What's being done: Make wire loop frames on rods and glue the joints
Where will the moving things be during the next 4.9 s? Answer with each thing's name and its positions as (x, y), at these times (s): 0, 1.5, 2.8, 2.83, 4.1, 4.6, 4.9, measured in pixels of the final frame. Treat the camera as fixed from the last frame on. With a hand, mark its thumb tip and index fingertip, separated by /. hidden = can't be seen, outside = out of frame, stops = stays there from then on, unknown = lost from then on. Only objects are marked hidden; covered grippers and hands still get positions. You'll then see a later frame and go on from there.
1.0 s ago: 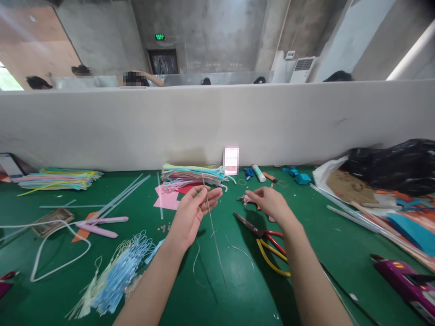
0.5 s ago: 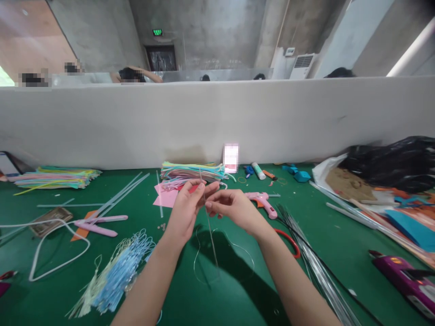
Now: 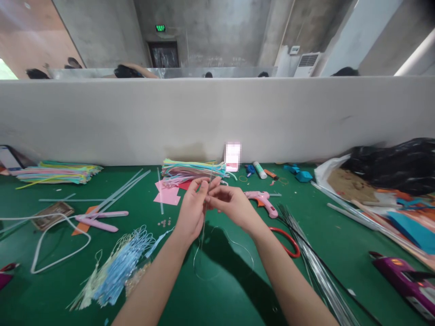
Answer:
thin clear rod: (205, 216) (220, 206) (225, 204) (225, 204) (239, 196) (240, 193) (240, 188)
left hand: (206, 179)/(207, 181) (223, 201)/(221, 209) (223, 221)/(223, 215) (223, 222)/(223, 217) (222, 209)/(220, 209) stops
right hand: (205, 197)/(207, 199) (220, 192)/(221, 194) (226, 185)/(231, 191) (227, 184)/(233, 189) (252, 170)/(248, 166) (251, 171)/(246, 171) (248, 171)/(244, 173)

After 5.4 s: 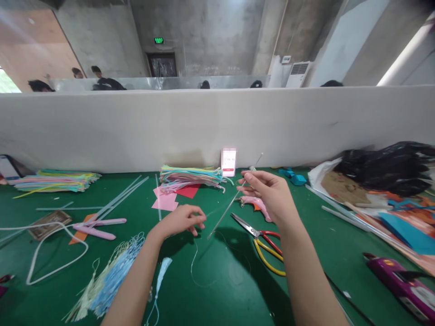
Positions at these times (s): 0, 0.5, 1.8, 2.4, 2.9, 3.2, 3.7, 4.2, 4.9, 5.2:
thin clear rod: (236, 197) (228, 206) (230, 200) (240, 192) (260, 179) (255, 182) (251, 186) (259, 182) (251, 187) (231, 190)
left hand: (209, 218)/(206, 220) (229, 213)/(226, 218) (226, 210)/(224, 215) (232, 210)/(232, 219) (231, 209)/(230, 220) (221, 214)/(215, 220) (214, 216)/(212, 220) (223, 211)/(225, 218) (221, 222)/(217, 228) (219, 230)/(215, 236)
right hand: (245, 175)/(242, 175) (232, 181)/(230, 182) (236, 180)/(235, 182) (246, 172)/(247, 176) (266, 164)/(266, 168) (263, 165)/(264, 170) (261, 166)/(263, 171) (270, 164)/(272, 170) (263, 166)/(262, 170) (234, 183)/(230, 181)

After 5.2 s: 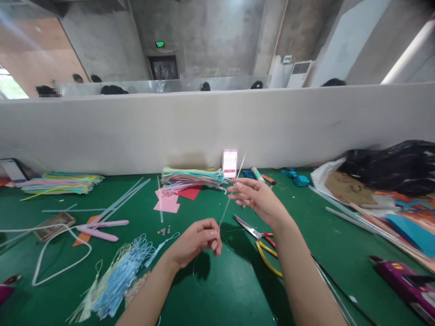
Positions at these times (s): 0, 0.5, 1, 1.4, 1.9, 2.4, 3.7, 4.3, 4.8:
thin clear rod: (232, 192) (221, 206) (220, 218) (216, 225) (197, 227) (194, 230) (229, 249) (226, 249) (224, 258)
short thin wire piece: hidden hidden hidden hidden (220, 232) (228, 219) hidden hidden (226, 230)
left hand: (220, 232)/(216, 238) (222, 219)/(224, 223) (222, 238)/(222, 243) (218, 231)/(221, 231) (202, 233)/(203, 234) (200, 235)/(199, 235) (237, 273)/(234, 278) (225, 228)/(226, 232) (228, 233)/(227, 238)
right hand: (234, 184)/(231, 182) (220, 195)/(218, 194) (218, 194)/(217, 193) (214, 198)/(215, 198) (233, 227)/(230, 224) (243, 221)/(237, 224) (231, 222)/(227, 218) (224, 246)/(218, 248) (231, 234)/(231, 237)

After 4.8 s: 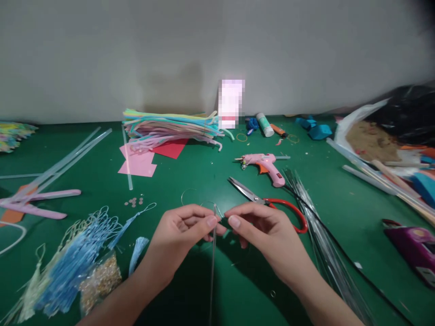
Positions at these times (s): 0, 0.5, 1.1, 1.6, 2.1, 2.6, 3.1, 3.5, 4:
thin clear rod: (213, 258) (215, 260) (218, 258) (219, 262) (216, 266) (197, 275) (199, 281) (202, 286) (191, 249)
short thin wire piece: (218, 211) (219, 213) (223, 215) (227, 220) (227, 217) (227, 217) (235, 228) (235, 231) (225, 219)
left hand: (220, 217)/(219, 222) (225, 222)/(227, 229) (226, 222)/(230, 230) (231, 227)/(234, 237) (230, 222)/(229, 237) (228, 223)/(221, 241) (235, 235)/(230, 245) (236, 234)/(234, 247) (224, 219)/(223, 235)
right hand: (225, 220)/(224, 219) (216, 219)/(220, 222) (223, 215)/(220, 218) (223, 219)/(225, 225) (221, 217)/(225, 222) (234, 218)/(227, 219) (234, 228)/(232, 222) (238, 228)/(239, 226) (228, 215)/(229, 218)

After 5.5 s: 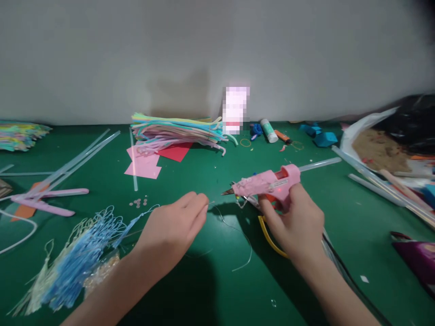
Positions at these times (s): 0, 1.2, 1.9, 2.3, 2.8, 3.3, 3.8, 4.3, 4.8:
pink hot glue gun: (268, 185) (262, 191) (261, 190) (262, 190) (269, 189) stops
right hand: (263, 196)/(284, 208) (260, 200)/(274, 212) (261, 200)/(275, 215) (262, 201)/(276, 215) (262, 200)/(278, 214) stops

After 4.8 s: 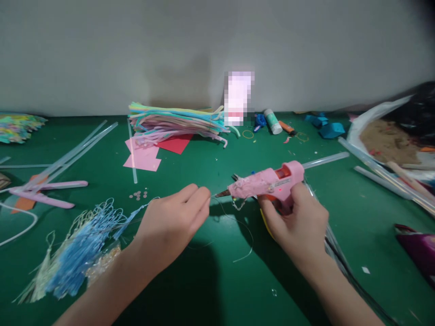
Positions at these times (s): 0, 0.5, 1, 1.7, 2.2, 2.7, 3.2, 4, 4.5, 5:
pink hot glue gun: (271, 182) (270, 182) (270, 182) (270, 182) (260, 177) (268, 180) (268, 180) (278, 170) (276, 166) (299, 176)
thin clear rod: (167, 220) (167, 220) (167, 220) (167, 220) (160, 228) (161, 228) (163, 226) (158, 231) (180, 279) (185, 298)
short thin wire piece: (213, 197) (214, 195) (213, 196) (213, 197) (220, 206) (218, 204) (217, 203) (215, 200) (225, 226) (225, 218)
left hand: (202, 200)/(206, 201) (202, 200)/(205, 202) (201, 199)/(205, 201) (203, 199)/(205, 202) (208, 208)/(210, 220) (208, 207)/(207, 218) (208, 206)/(208, 217) (209, 200)/(206, 211) (222, 229)/(210, 247) (223, 223)/(217, 244)
right hand: (264, 194)/(283, 208) (264, 193)/(284, 209) (264, 194)/(283, 208) (263, 194)/(283, 208) (254, 189)/(265, 189) (263, 193)/(276, 188) (262, 193)/(276, 188) (271, 180)/(275, 185) (275, 170)/(285, 167) (241, 227)/(233, 215)

